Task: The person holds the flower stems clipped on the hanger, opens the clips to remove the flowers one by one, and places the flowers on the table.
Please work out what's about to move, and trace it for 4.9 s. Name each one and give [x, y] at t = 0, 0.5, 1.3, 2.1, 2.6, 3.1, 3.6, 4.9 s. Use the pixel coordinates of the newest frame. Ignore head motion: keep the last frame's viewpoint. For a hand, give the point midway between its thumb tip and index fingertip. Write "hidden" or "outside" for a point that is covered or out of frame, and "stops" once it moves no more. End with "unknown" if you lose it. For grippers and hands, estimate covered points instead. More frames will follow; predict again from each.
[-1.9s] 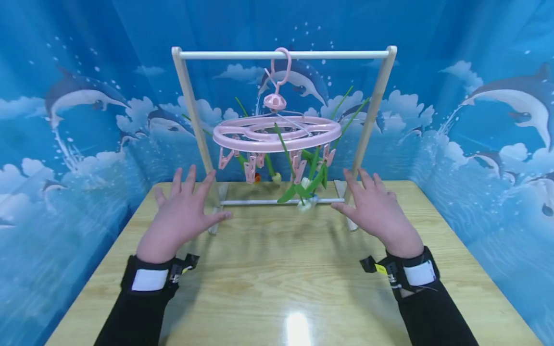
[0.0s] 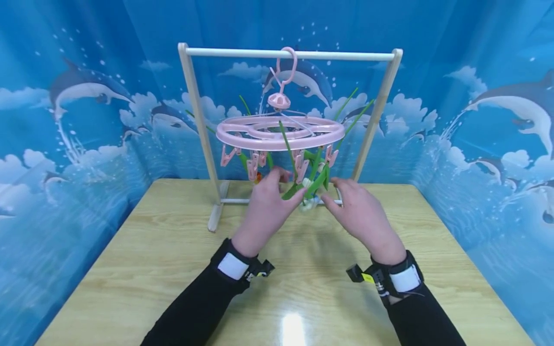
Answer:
white artificial tulip: [293, 173] [290, 180] [291, 179] [288, 181] [285, 182] [283, 184] [283, 179] [277, 191]
left hand: [297, 185] [288, 183] [284, 183] [287, 185] [286, 185] [284, 187] [279, 185] [272, 196]
right hand: [327, 188] [325, 189] [313, 184] [307, 169] [309, 173] [309, 177] [318, 167] [318, 187]

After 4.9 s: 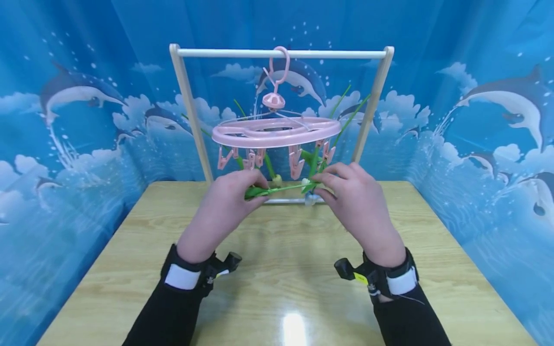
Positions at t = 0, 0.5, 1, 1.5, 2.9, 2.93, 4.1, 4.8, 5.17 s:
white artificial tulip: [273, 190] [273, 182] [272, 188] [272, 193] [272, 211] [273, 211] [274, 229] [275, 234] [275, 235]
left hand: [267, 196] [256, 185] [261, 187] [260, 197] [263, 213] [263, 213] [259, 227] [262, 237] [262, 238]
right hand: [313, 186] [320, 186] [317, 189] [313, 194] [306, 214] [306, 214] [307, 229] [305, 232] [304, 233]

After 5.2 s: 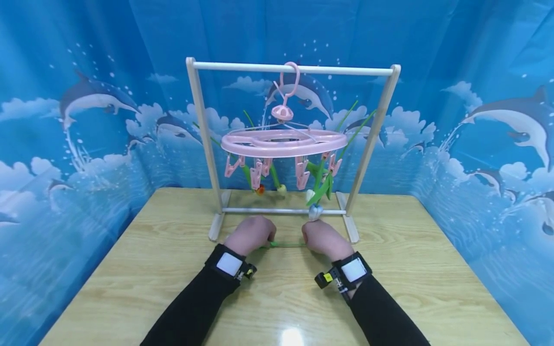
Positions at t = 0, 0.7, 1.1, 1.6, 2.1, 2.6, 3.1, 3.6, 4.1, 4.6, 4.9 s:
left hand: [266, 247] [264, 246] [264, 240] [267, 248] [282, 239] [294, 212] [266, 166] [264, 157] [251, 152] [247, 151] [244, 151]
right hand: [308, 243] [309, 243] [309, 243] [305, 250] [300, 235] [304, 214] [301, 211] [303, 206] [307, 192] [328, 164] [334, 151]

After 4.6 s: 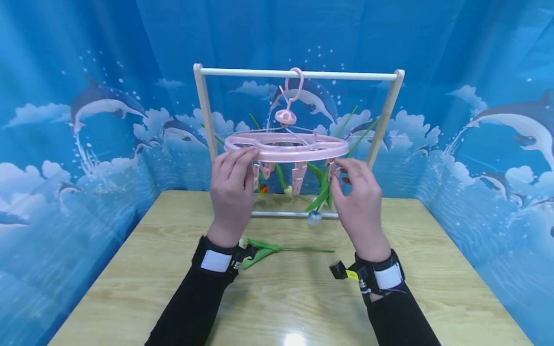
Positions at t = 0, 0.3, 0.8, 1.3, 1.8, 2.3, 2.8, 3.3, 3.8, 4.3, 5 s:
left hand: [253, 155] [249, 154] [252, 155] [263, 159] [258, 157] [256, 158] [269, 163] [266, 164] [261, 163] [265, 163] [267, 164]
right hand: [333, 167] [338, 154] [335, 153] [328, 158] [330, 159] [337, 158] [324, 164] [326, 163] [335, 161] [332, 161] [317, 167]

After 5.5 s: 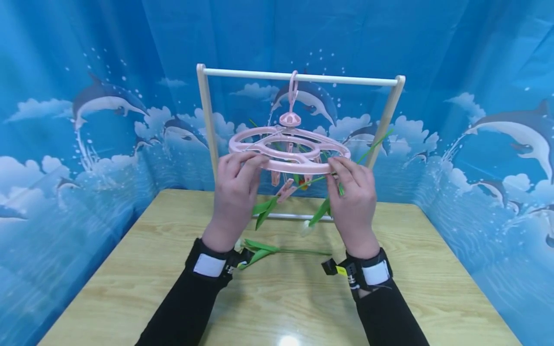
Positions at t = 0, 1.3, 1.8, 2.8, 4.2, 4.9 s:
left hand: [262, 162] [275, 200] [280, 204] [288, 208] [281, 207] [275, 202]
right hand: [328, 165] [332, 170] [318, 184] [306, 192] [315, 179] [313, 200]

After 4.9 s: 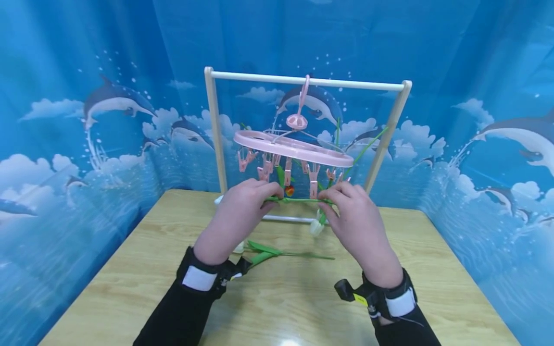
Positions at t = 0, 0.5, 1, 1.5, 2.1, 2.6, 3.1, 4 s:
pale blue artificial tulip: [287, 200] [289, 201] [290, 203] [289, 207] [289, 213] [289, 216] [289, 220] [289, 223]
left hand: [280, 204] [281, 205] [282, 207] [282, 211] [284, 215] [284, 218] [284, 222] [282, 227]
right hand: [317, 203] [320, 203] [318, 207] [316, 213] [315, 218] [313, 221] [313, 223] [310, 229]

